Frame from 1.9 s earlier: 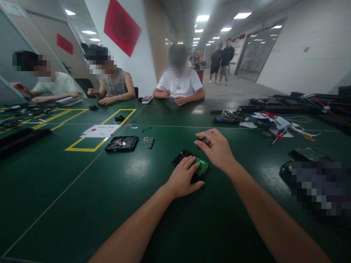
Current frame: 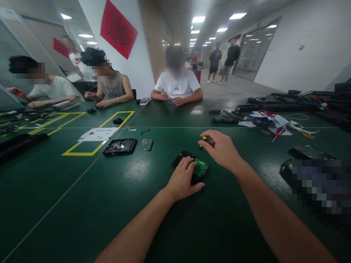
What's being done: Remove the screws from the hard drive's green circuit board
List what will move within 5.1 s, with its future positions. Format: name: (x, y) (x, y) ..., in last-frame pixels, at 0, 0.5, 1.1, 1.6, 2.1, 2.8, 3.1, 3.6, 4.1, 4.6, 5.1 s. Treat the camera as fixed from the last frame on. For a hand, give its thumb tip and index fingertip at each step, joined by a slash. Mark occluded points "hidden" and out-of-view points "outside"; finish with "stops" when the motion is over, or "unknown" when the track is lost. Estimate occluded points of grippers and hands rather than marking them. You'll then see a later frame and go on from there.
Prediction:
yellow and black screwdriver: (203, 142) (202, 142) (203, 142) (201, 143) (202, 142) (203, 142) (204, 142) (204, 141) (223, 129) (216, 149) (215, 150)
right hand: (201, 142)/(201, 138) (202, 141)/(200, 135) (200, 141)/(198, 139) (201, 142)/(198, 138) (200, 141)/(198, 136) (201, 141)/(200, 137) (200, 141)/(200, 138) (200, 142)/(200, 136) (220, 126)/(222, 122) (210, 149)/(213, 146) (211, 148)/(212, 147)

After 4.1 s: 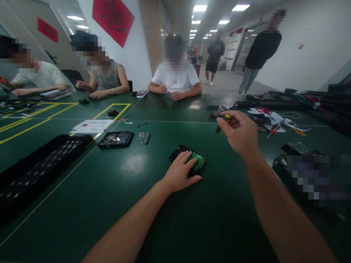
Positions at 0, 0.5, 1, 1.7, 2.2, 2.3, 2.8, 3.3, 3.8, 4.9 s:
yellow and black screwdriver: (223, 122) (213, 143) (212, 144) (223, 156) (220, 160) (218, 160) (217, 161) (217, 161) (216, 159) (215, 159)
left hand: (201, 178)/(198, 158) (200, 175)/(196, 152) (200, 174)/(194, 152) (199, 175)/(200, 157) stops
right hand: (220, 119)/(222, 115) (208, 143)/(210, 140) (209, 142)/(210, 141) (210, 148)/(210, 148) (205, 151)/(205, 152) (203, 154)/(203, 154) stops

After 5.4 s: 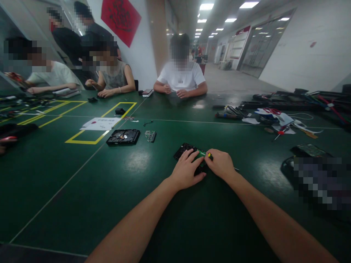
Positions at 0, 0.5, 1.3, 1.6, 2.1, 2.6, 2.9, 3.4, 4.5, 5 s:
yellow and black screwdriver: (220, 161) (221, 162) (221, 162) (220, 162) (221, 162) (222, 161) (223, 159) (218, 144) (210, 132) (211, 132)
black hard drive with green circuit board: (191, 158) (191, 158) (191, 158) (191, 158) (191, 158) (191, 158) (191, 157) (189, 156) (182, 153) (182, 152)
left hand: (205, 176)/(204, 157) (205, 175)/(205, 158) (205, 175)/(205, 158) (204, 175)/(204, 157) (204, 176)/(204, 158) (205, 175)/(204, 158) (204, 174)/(204, 155) (202, 170)/(197, 148) (193, 158)/(181, 143) (195, 163)/(182, 142)
right hand: (207, 155)/(206, 156) (208, 156)/(206, 154) (206, 157)/(206, 155) (206, 156)/(206, 155) (208, 155)/(206, 154) (209, 155)/(208, 153) (213, 154)/(209, 150) (218, 146)/(215, 137) (209, 136)/(210, 124) (208, 135)/(210, 125)

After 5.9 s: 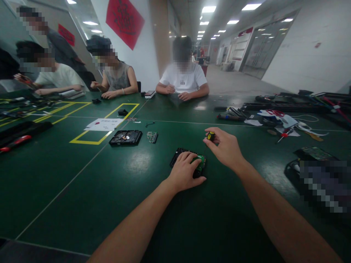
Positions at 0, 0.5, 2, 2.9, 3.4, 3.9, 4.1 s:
yellow and black screwdriver: (210, 138) (209, 140) (206, 146) (210, 145) (210, 143) stops
right hand: (206, 140)/(205, 132) (205, 142)/(203, 134) (209, 149)/(194, 139) (209, 145)/(199, 135) stops

